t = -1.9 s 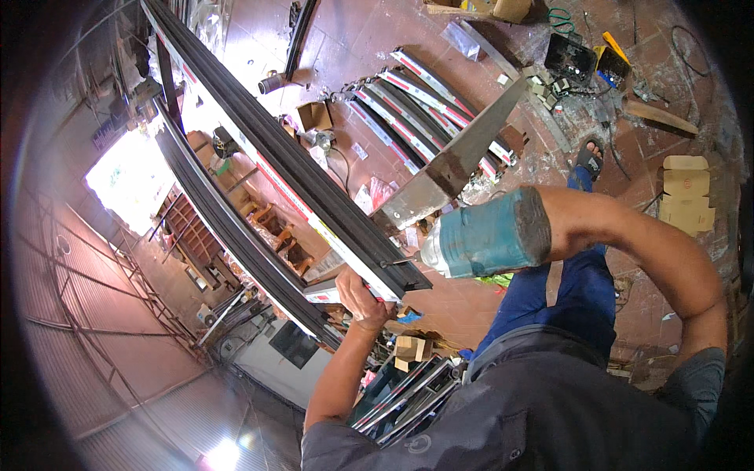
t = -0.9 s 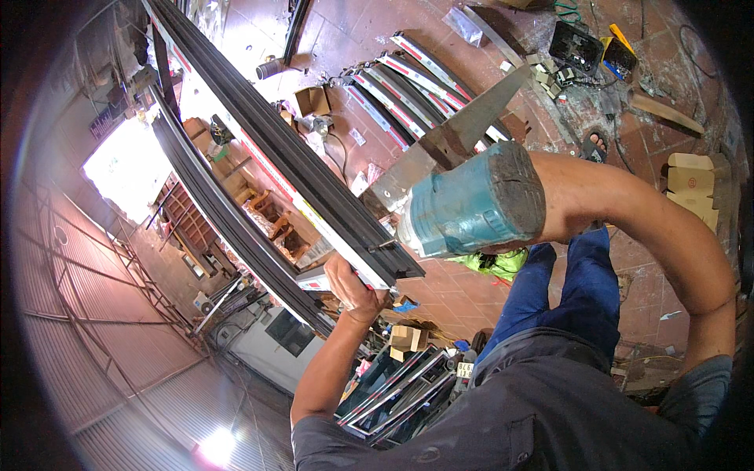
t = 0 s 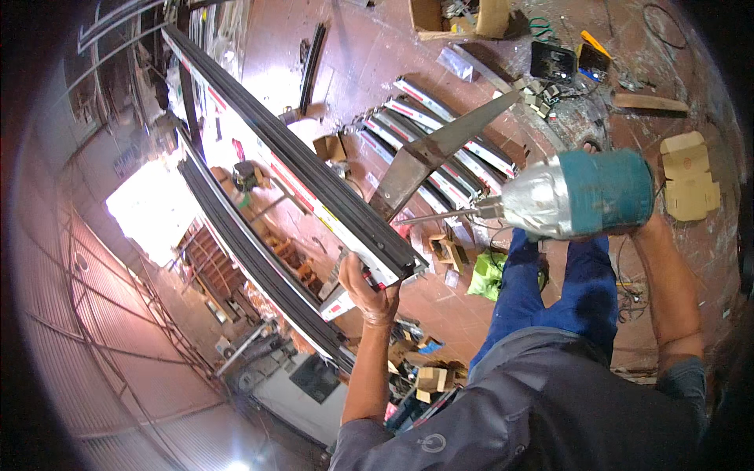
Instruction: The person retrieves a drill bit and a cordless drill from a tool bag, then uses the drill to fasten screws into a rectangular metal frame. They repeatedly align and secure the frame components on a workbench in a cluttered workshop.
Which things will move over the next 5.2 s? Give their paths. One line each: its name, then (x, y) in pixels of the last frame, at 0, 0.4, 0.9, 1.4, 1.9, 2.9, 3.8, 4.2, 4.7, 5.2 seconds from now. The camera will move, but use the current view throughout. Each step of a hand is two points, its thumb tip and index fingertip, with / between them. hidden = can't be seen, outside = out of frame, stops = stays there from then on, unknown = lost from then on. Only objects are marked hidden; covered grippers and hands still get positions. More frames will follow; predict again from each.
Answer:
teal cordless drill: (571, 195) (541, 302) (444, 292) (428, 279) (442, 281) (436, 282) (453, 291) (547, 297) (613, 302) (511, 340)
rectangular metal frame with white and red tape: (309, 177) (316, 185) (369, 225) (371, 232) (370, 228) (374, 225) (356, 229) (339, 224) (316, 201) (349, 255)
left hand: (406, 270)/(351, 254) (388, 245)/(386, 233) (374, 244)/(364, 228) (375, 242)/(366, 233) (371, 242)/(362, 231) (371, 239)/(361, 228) (378, 231)/(366, 221) (374, 231)/(356, 222) (391, 226)/(390, 202) (483, 359)/(456, 339)
right hand: (575, 254)/(546, 209) (524, 324)/(514, 292) (444, 294)/(438, 279) (430, 284)/(424, 257) (431, 293)/(429, 279) (428, 295)/(432, 276) (453, 295)/(456, 278) (527, 299)/(539, 288) (599, 305)/(605, 291) (494, 352)/(494, 333)

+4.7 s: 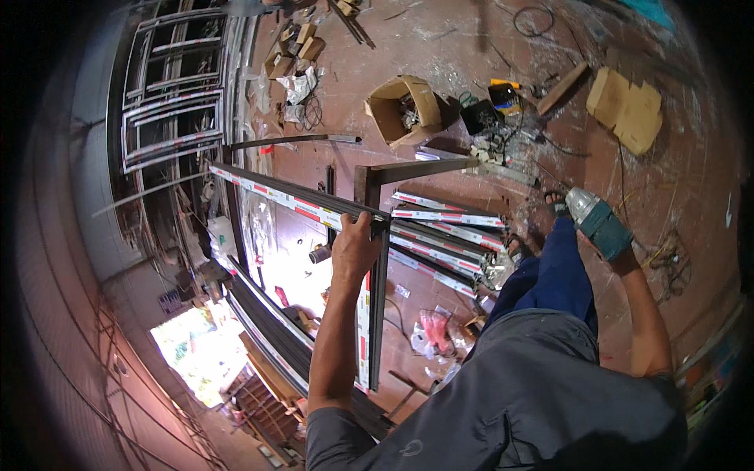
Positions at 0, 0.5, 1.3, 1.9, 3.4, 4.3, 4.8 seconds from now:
teal cordless drill: (598, 224) (488, 271) (457, 414) (457, 401) (406, 370) (397, 375) (416, 366)
rectangular metal frame with white and red tape: (318, 207) (342, 243) (338, 344) (339, 319) (325, 305) (325, 305) (333, 306)
left hand: (376, 238)/(369, 220) (487, 319)/(434, 283) (452, 406)/(451, 400) (459, 395)/(450, 394) (415, 377)/(404, 369) (404, 382)/(398, 373) (425, 374)/(415, 365)
right hand: (588, 235)/(585, 222) (488, 300)/(477, 281) (380, 383)/(364, 381) (385, 361)/(366, 364) (381, 352)/(353, 363) (384, 354)/(353, 360) (388, 356)/(356, 360)

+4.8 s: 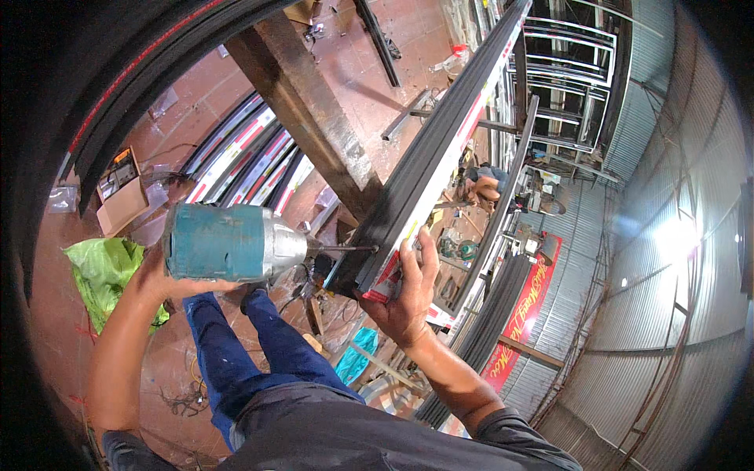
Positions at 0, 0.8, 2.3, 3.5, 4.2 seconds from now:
teal cordless drill: (233, 244) (304, 169) (304, 154) (236, 159) (257, 373)
rectangular metal frame with white and red tape: (430, 165) (434, 172) (431, 170) (435, 162) (399, 208)
left hand: (231, 289)/(234, 240) (253, 217)/(274, 146) (282, 229)/(295, 212) (238, 261)/(231, 216) (268, 365)/(247, 348)
right hand: (358, 286)/(408, 239) (358, 290)/(428, 235) (351, 293)/(432, 232) (358, 290)/(432, 229) (369, 273)/(391, 235)

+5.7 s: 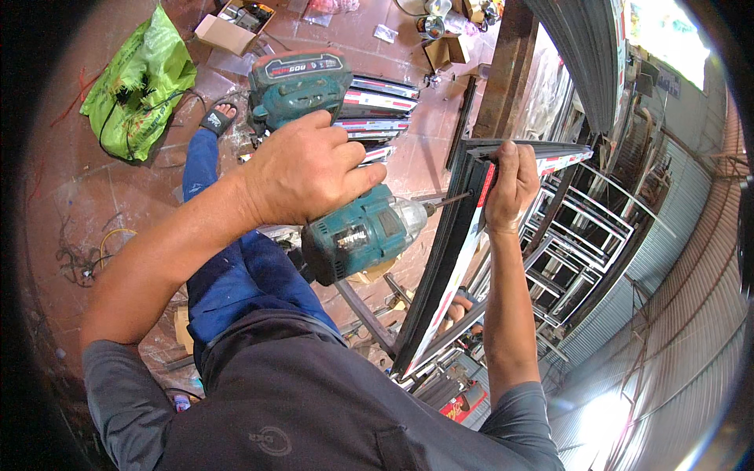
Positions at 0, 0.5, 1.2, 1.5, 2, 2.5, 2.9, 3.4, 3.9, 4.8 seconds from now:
teal cordless drill: (359, 232) (366, 245) (290, 247) (277, 143) (383, 105) (411, 80) (504, 86) (496, 73) (493, 67) (471, 32)
rectangular metal frame with white and red tape: (465, 218) (465, 218) (459, 210) (499, 167) (520, 174) (516, 176) (523, 176) (519, 171) (516, 176) (513, 163)
left hand: (350, 190)/(369, 175) (357, 243)/(365, 214) (308, 258)/(299, 225) (283, 161)/(291, 117) (380, 107)/(388, 99) (397, 89)/(421, 78) (462, 87)/(472, 95) (467, 78)/(474, 89) (472, 81)/(464, 86) (454, 45)/(434, 51)
right hand: (507, 144)/(495, 159) (510, 146)/(497, 160) (494, 181)/(516, 161) (459, 212)/(505, 187) (430, 219)/(490, 211) (423, 223)/(491, 207) (416, 239)/(485, 221) (426, 236)/(489, 218) (426, 224)/(481, 216) (441, 202)/(491, 183)

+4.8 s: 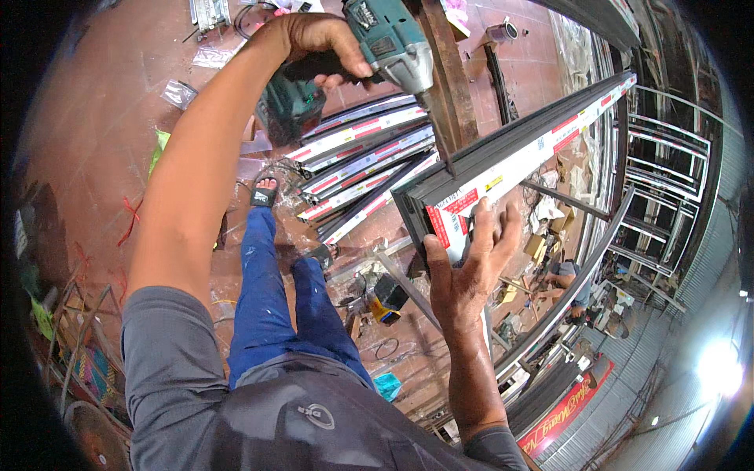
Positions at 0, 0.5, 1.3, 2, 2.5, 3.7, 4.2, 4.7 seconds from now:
teal cordless drill: (379, 45) (292, 160) (365, 322) (375, 305) (349, 309) (284, 295) (170, 283) (303, 296)
rectangular metal frame with white and red tape: (501, 165) (515, 162) (485, 238) (486, 238) (493, 238) (472, 265) (516, 153) (459, 287)
left hand: (364, 75)/(363, 86) (304, 182)/(296, 160) (367, 321)/(361, 298) (381, 316)/(371, 283) (333, 272)/(342, 256) (311, 304)/(307, 298) (200, 284)/(203, 275) (281, 296)/(307, 261)
right hand: (431, 241)/(478, 202) (431, 217)/(427, 205) (470, 146)/(457, 147) (474, 147)/(463, 147) (478, 153)/(481, 169) (467, 162)/(486, 147) (424, 226)/(437, 206) (355, 288)/(324, 277)

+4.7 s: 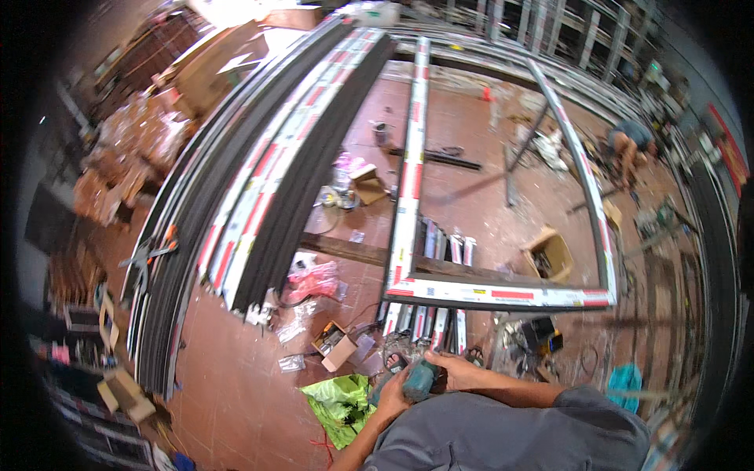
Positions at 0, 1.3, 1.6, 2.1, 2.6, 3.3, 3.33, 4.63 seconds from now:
teal cordless drill: (419, 379) (522, 368) (520, 364) (518, 367) hidden hidden hidden hidden
rectangular metal frame with white and red tape: (483, 294) (497, 243) (465, 196) (533, 297) (527, 295) (472, 372) (467, 381) (455, 445)
left hand: (415, 391)/(411, 364) (463, 304)/(462, 258) (437, 288)/(425, 253) (474, 305)/(483, 270) (401, 258)/(373, 231) (357, 337)/(326, 320) (353, 345)/(321, 326) (337, 287)/(315, 283)
right hand: (426, 352)/(418, 362) (510, 374)/(522, 375) (506, 372)/(517, 371) (529, 365)/(531, 368) (602, 283)/(604, 273) (574, 341)/(590, 338) (572, 349)/(588, 346) (606, 301)/(592, 299)

